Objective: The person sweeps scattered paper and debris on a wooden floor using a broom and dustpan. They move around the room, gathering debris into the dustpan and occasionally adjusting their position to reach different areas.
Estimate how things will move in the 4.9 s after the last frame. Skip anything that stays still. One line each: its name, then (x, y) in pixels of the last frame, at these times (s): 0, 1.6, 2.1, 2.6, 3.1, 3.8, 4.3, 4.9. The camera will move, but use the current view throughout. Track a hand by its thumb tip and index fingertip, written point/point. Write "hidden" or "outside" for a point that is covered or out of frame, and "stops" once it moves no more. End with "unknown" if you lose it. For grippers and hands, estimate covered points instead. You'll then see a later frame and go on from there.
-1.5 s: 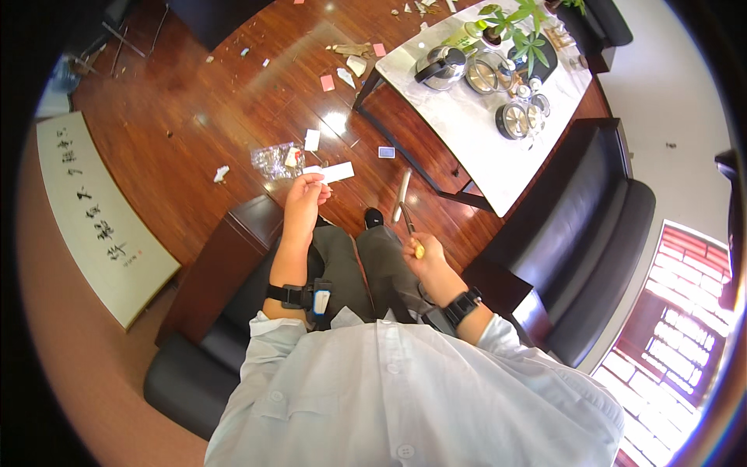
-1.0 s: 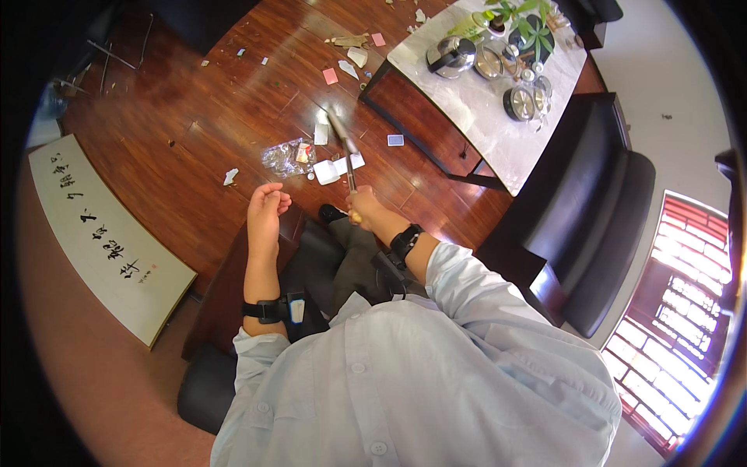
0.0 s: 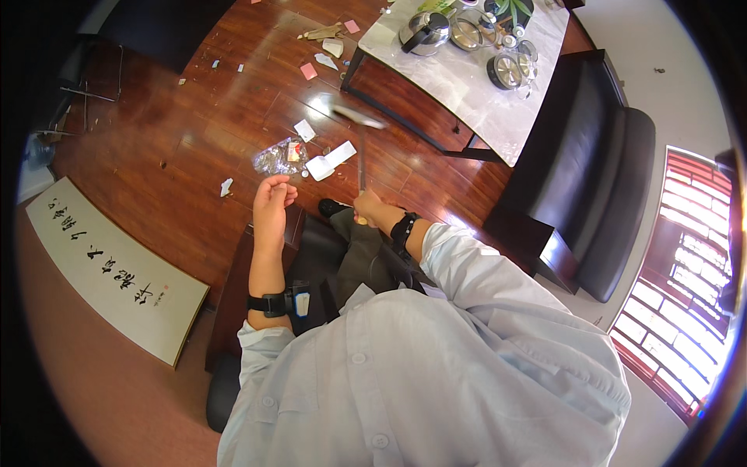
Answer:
broom with yellow grip: (361, 142) (393, 175) (318, 110) (318, 38) (336, 126) (417, 205) (399, 186) (345, 82)
clear plastic bag: (280, 158) (280, 158) (261, 136) (259, 44) stops
long folded white paper: (330, 160) (330, 160) (316, 136) (319, 56) (318, 39) stops
small white paper rectangle: (305, 131) (305, 131) (297, 125) (298, 45) (315, 13) stops
left hand: (283, 185)/(287, 178) (302, 217)/(300, 209) (309, 247)/(303, 239) (285, 237)/(279, 228) (303, 241)/(298, 233) (418, 309)/(412, 304) (433, 306)/(426, 300) (329, 201)/(323, 192)
right hand: (358, 202)/(355, 201) (407, 142)/(404, 146) (337, 64)/(342, 63) (339, 24)/(342, 24) (368, 99)/(370, 98) (427, 170)/(423, 166) (438, 171)/(428, 168) (370, 60)/(369, 58)

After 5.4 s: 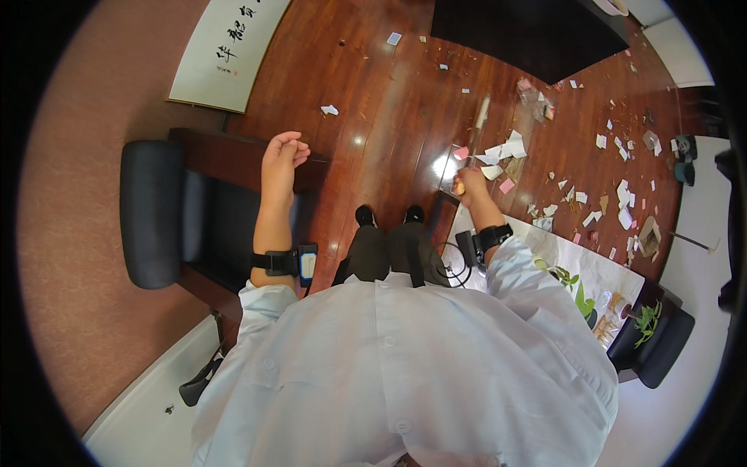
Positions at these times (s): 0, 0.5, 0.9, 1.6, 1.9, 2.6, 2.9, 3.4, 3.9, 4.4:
broom with yellow grip: (474, 142) (324, 114) (339, 96) (423, 58) outside outside outside outside outside outside
crumpled white paper scrap: (329, 110) (329, 110) (346, 99) (488, 85) (488, 85) hidden hidden hidden hidden hidden
left hand: (293, 141)/(299, 135) (231, 102)/(237, 96) (222, 69)/(228, 66) (245, 12)/(250, 10) outside outside outside outside outside outside
right hand: (457, 172)/(461, 168) (343, 132)/(346, 132) (374, 120)/(374, 115) (396, 54)/(396, 52) outside outside outside outside outside outside

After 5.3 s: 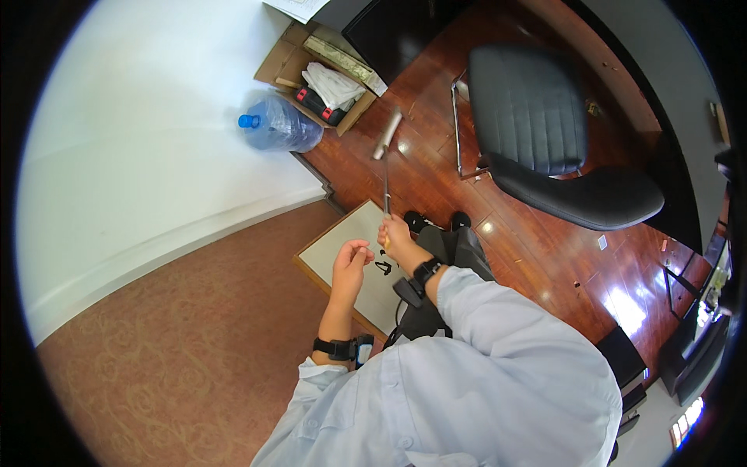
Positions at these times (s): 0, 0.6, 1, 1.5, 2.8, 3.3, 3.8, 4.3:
broom with yellow grip: (386, 177) (370, 177) (393, 193) (383, 179) (443, 144) (429, 98) (436, 189) (503, 268)
black office chair with chrome legs: (537, 146) (537, 146) (537, 146) (537, 146) (547, 144) (546, 125) (554, 83) (561, 86)
left hand: (362, 249)/(367, 245) (367, 248)/(371, 243) (373, 243)/(378, 237) (375, 247)/(379, 242) (543, 250)/(570, 216) (534, 177)/(552, 168) (562, 44)/(580, 32) (560, 45)/(579, 36)
right hand: (383, 219)/(386, 219) (382, 202)/(384, 205) (390, 231)/(395, 231) (386, 207)/(389, 210) (446, 199)/(443, 195) (407, 138)/(407, 140) (422, 237)/(424, 239) (478, 284)/(478, 286)

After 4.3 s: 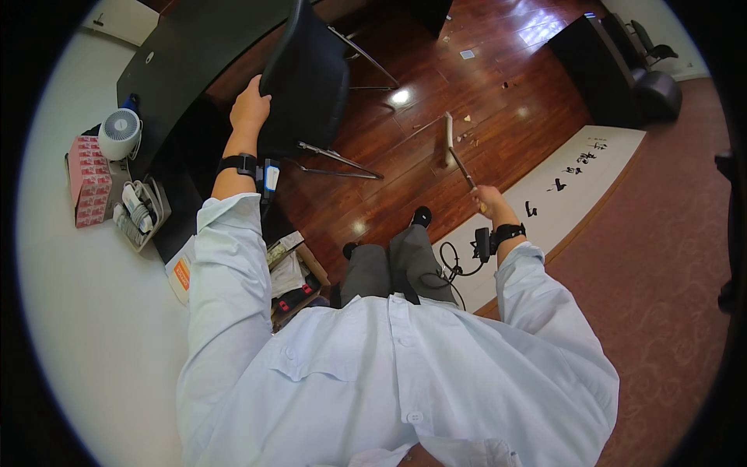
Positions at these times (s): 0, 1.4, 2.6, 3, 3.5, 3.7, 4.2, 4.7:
broom with yellow grip: (460, 166) (501, 125) (424, 173) (445, 148) (420, 63) (386, 48) (378, 50) (369, 25)
black office chair with chrome legs: (306, 88) (326, 123) (301, 140) (299, 175) (302, 187) (286, 185) stops
left hand: (266, 96)/(258, 76) (350, 158)/(347, 142) (337, 161)/(325, 143) (330, 222)/(321, 206) (356, 131)/(345, 126) (361, 93)/(354, 90) (329, 54)/(328, 51) (345, 17)/(344, 14)
right hand: (471, 192)/(473, 192) (511, 145)/(512, 147) (454, 176)/(458, 177) (464, 144)/(464, 145) (434, 79)/(438, 79) (409, 63)/(413, 64) (413, 51)/(414, 51) (378, 43)/(370, 42)

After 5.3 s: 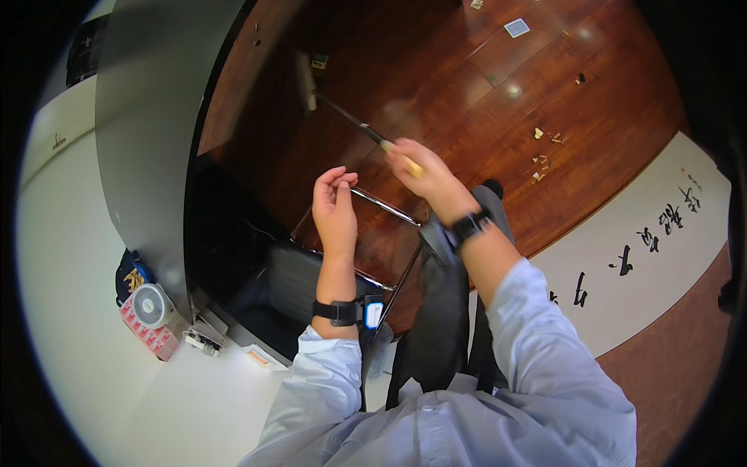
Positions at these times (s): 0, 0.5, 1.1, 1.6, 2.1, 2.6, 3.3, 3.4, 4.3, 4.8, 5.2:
broom with yellow grip: (350, 117) (364, 127) (270, 51) (413, 143) (366, 167) (580, 117) (624, 299) (634, 312) (563, 296) (621, 110) (667, 135)
small green packet: (319, 62) (487, 58) (490, 60) (490, 60) (490, 60) (534, 47) (570, 36) stops
left hand: (344, 182)/(343, 169) (325, 152)/(320, 138) (272, 149)/(267, 137) (321, 215)/(318, 200) (319, 243)/(317, 225) (386, 336)/(387, 319) (590, 372)/(611, 352) (630, 367)/(650, 346) (722, 219)/(720, 222) unknown
right hand: (400, 146)/(399, 143) (406, 190)/(403, 189) (286, 58)/(288, 57) (407, 230)/(409, 224) (406, 195)/(414, 188) (588, 166)/(588, 170) (611, 328)/(603, 328) (613, 333)/(606, 335) (542, 286)/(542, 287) (582, 75)/(580, 77) (636, 147)/(634, 152)

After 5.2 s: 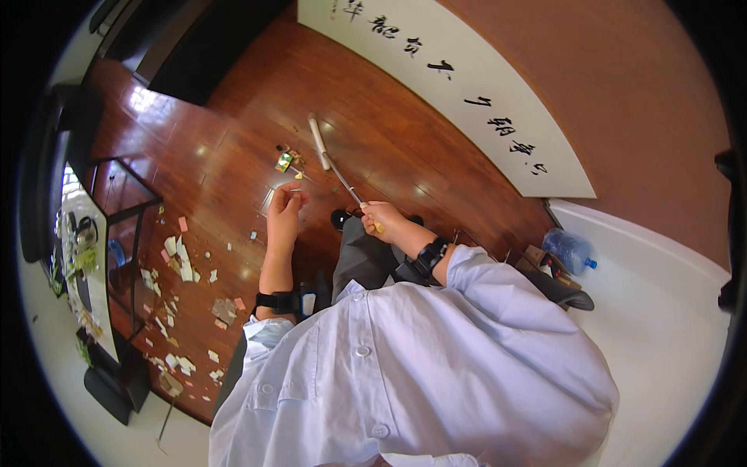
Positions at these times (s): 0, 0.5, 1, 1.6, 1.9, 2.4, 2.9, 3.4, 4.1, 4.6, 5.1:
broom with yellow grip: (340, 176) (461, 187) (476, 203) (398, 174) (403, 146) (275, 186) (279, 63) (293, 16) (270, 40) (269, 71) (199, 182)
small green packet: (284, 161) (284, 161) (284, 161) (284, 161) (284, 161) (278, 168) (253, 184) (253, 184) (253, 184) (253, 184) (249, 191)
left hand: (297, 194)/(300, 185) (354, 173)/(358, 166) (385, 198)/(389, 192) (386, 177)/(389, 169) (288, 192)/(288, 183) (230, 233)/(228, 225) (228, 98)/(228, 91) (243, 70)/(243, 65) (227, 61)/(226, 57) (191, 163)/(188, 159) (160, 264)/(157, 263)
right hand: (361, 209)/(365, 208) (449, 196)/(452, 196) (449, 208)/(450, 211) (416, 210)/(418, 206) (399, 185)/(397, 182) (288, 225)/(289, 218) (308, 90)/(307, 82) (324, 26)/(323, 27) (311, 42)/(309, 44) (280, 92)/(284, 88) (211, 192)/(214, 189)

